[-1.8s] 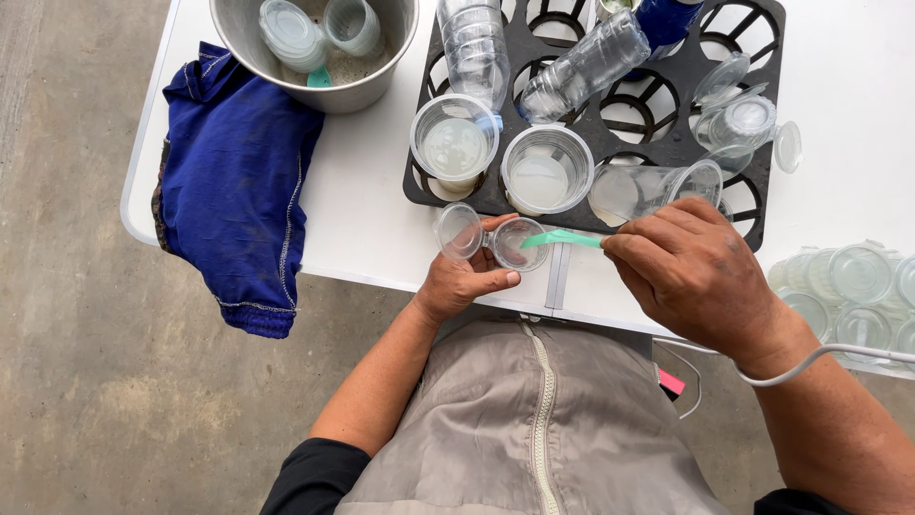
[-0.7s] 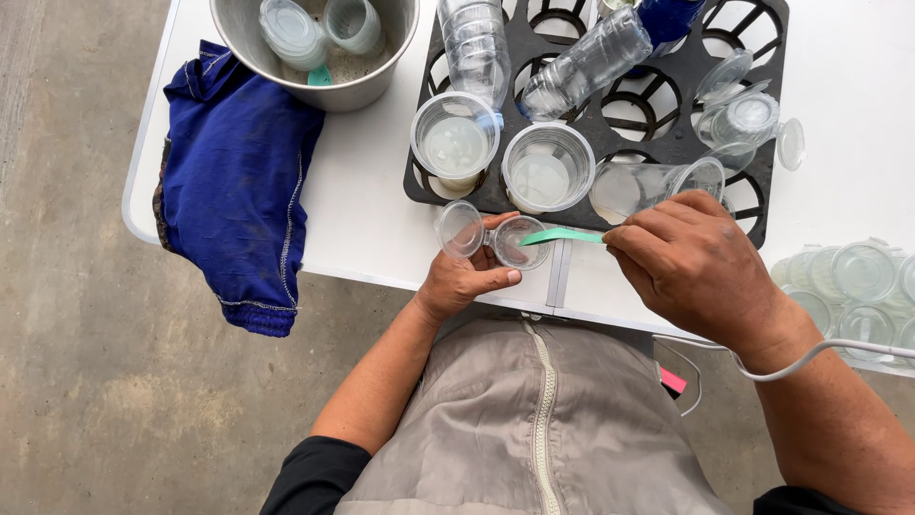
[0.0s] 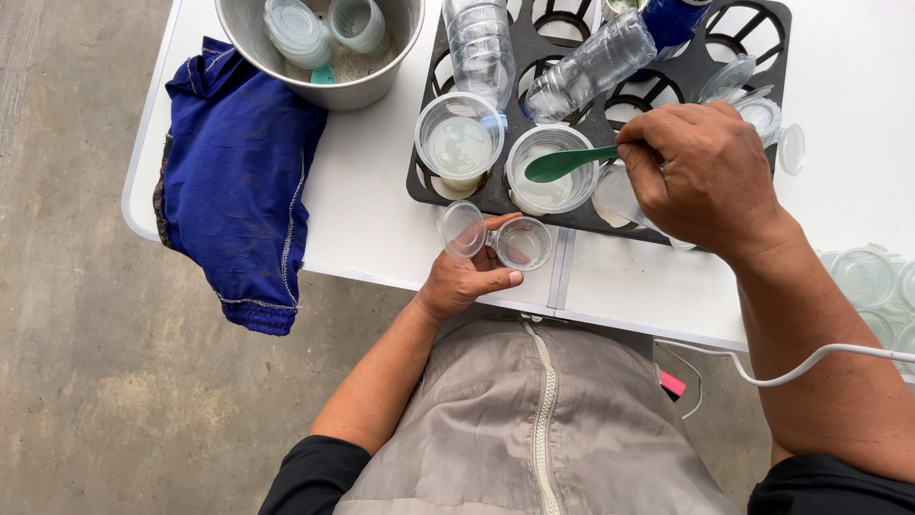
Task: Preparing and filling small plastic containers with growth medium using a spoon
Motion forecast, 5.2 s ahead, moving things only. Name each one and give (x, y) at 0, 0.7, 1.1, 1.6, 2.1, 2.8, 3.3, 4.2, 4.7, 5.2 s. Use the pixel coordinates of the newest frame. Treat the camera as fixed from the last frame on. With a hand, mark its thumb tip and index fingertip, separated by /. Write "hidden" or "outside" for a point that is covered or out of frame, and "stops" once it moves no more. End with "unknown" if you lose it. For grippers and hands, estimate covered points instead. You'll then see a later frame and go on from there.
green plastic spoon: (580, 157) (562, 171) (576, 163) (587, 192) (575, 214) (566, 229) (567, 230) (568, 232) (570, 226) (594, 164)
right hand: (628, 140)/(627, 145) (592, 147)/(591, 154) (636, 143)/(622, 150) (649, 170)/(638, 172) (620, 200)/(622, 206) (609, 228)/(612, 239) (612, 227)/(615, 242) (614, 235)/(618, 249) (617, 229)/(621, 241) (656, 152)/(653, 157)

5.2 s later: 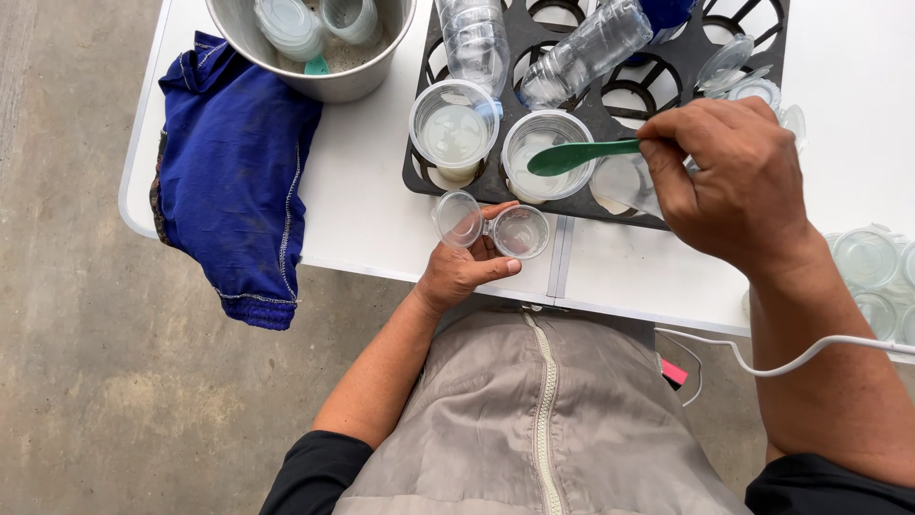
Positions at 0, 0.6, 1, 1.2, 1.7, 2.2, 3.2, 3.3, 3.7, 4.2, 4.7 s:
green plastic spoon: (589, 150) (561, 152) (564, 151) (575, 146) (583, 178) (570, 206) (566, 219) (575, 214) (571, 218) (571, 217) (559, 223)
right hand: (651, 136)/(649, 141) (603, 128)/(600, 140) (613, 125)/(606, 134) (633, 122)/(620, 128) (639, 148)/(629, 157) (621, 183)/(617, 191) (610, 224)/(609, 231) (615, 222)/(616, 229) (610, 223)/(611, 232) (606, 227)/(611, 234) (578, 229)/(592, 245)

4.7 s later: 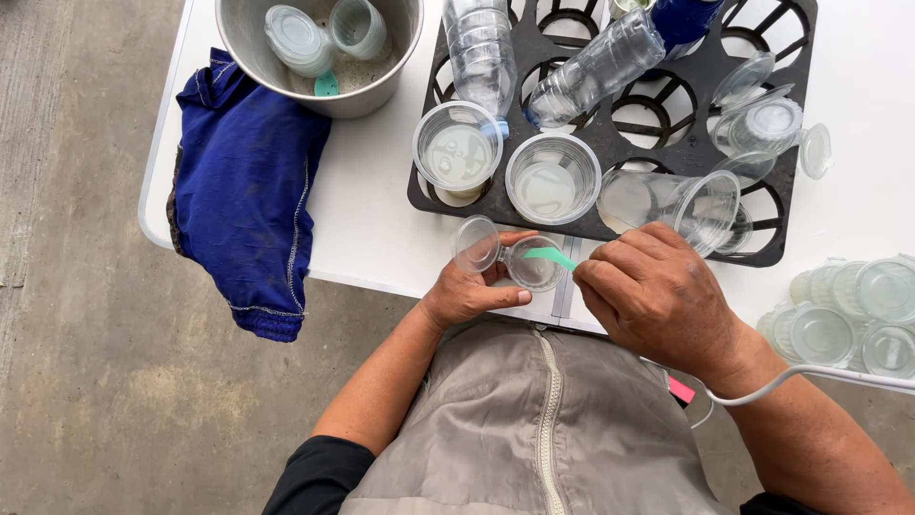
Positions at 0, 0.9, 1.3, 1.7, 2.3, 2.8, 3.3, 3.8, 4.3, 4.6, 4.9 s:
green plastic spoon: (558, 257) (539, 270) (543, 253) (542, 270) (534, 264) (543, 251) (538, 270) (531, 265) (537, 252) (533, 272) (546, 257)
right hand: (577, 264)/(590, 281) (551, 287)/(543, 278) (554, 269)/(548, 266) (552, 288)/(544, 278) (549, 283)/(535, 274) (552, 266)/(545, 264) (552, 288)/(540, 280) (543, 286)/(531, 277) (546, 270)/(538, 269) (545, 291)/(536, 281) (551, 275)/(549, 273)

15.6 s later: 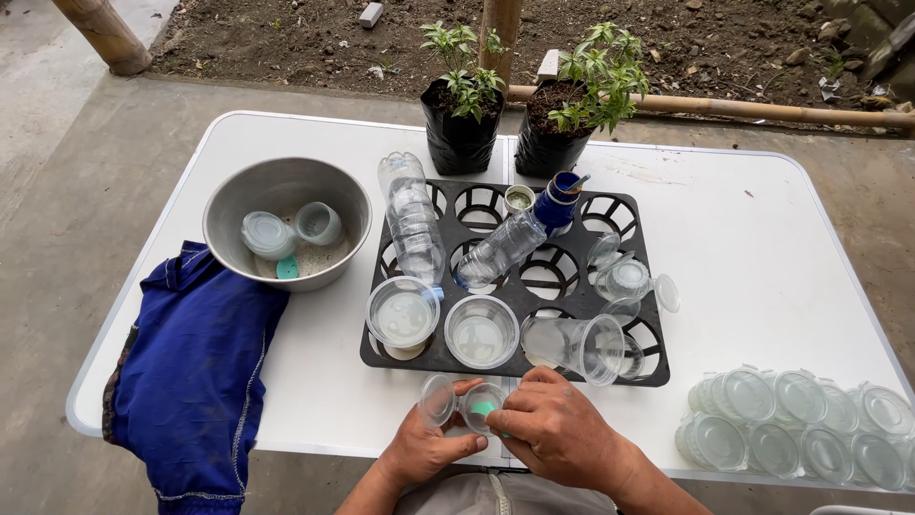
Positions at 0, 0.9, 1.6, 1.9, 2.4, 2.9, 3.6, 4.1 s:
green plastic spoon: (489, 412) (511, 406) (542, 394) (652, 362) (564, 377) (564, 377) (564, 377) hidden
small clear container with hinged lid: (478, 406) (478, 405) (478, 406) (478, 406) (477, 406) (505, 407) (525, 400) (519, 417)
left hand: (485, 440)/(482, 383) (485, 438)/(480, 384) (485, 438)/(480, 384) (484, 439)/(480, 384) (483, 439)/(478, 385) (515, 451)/(511, 383) (532, 446)/(532, 374) (541, 449)/(542, 401)
right hand: (496, 426)/(489, 422) (515, 428)/(513, 421) (558, 418)/(555, 404) (676, 375)/(677, 366) (642, 374)/(651, 357) (619, 416)/(618, 392) (550, 383)/(544, 363) (469, 418)/(433, 362)

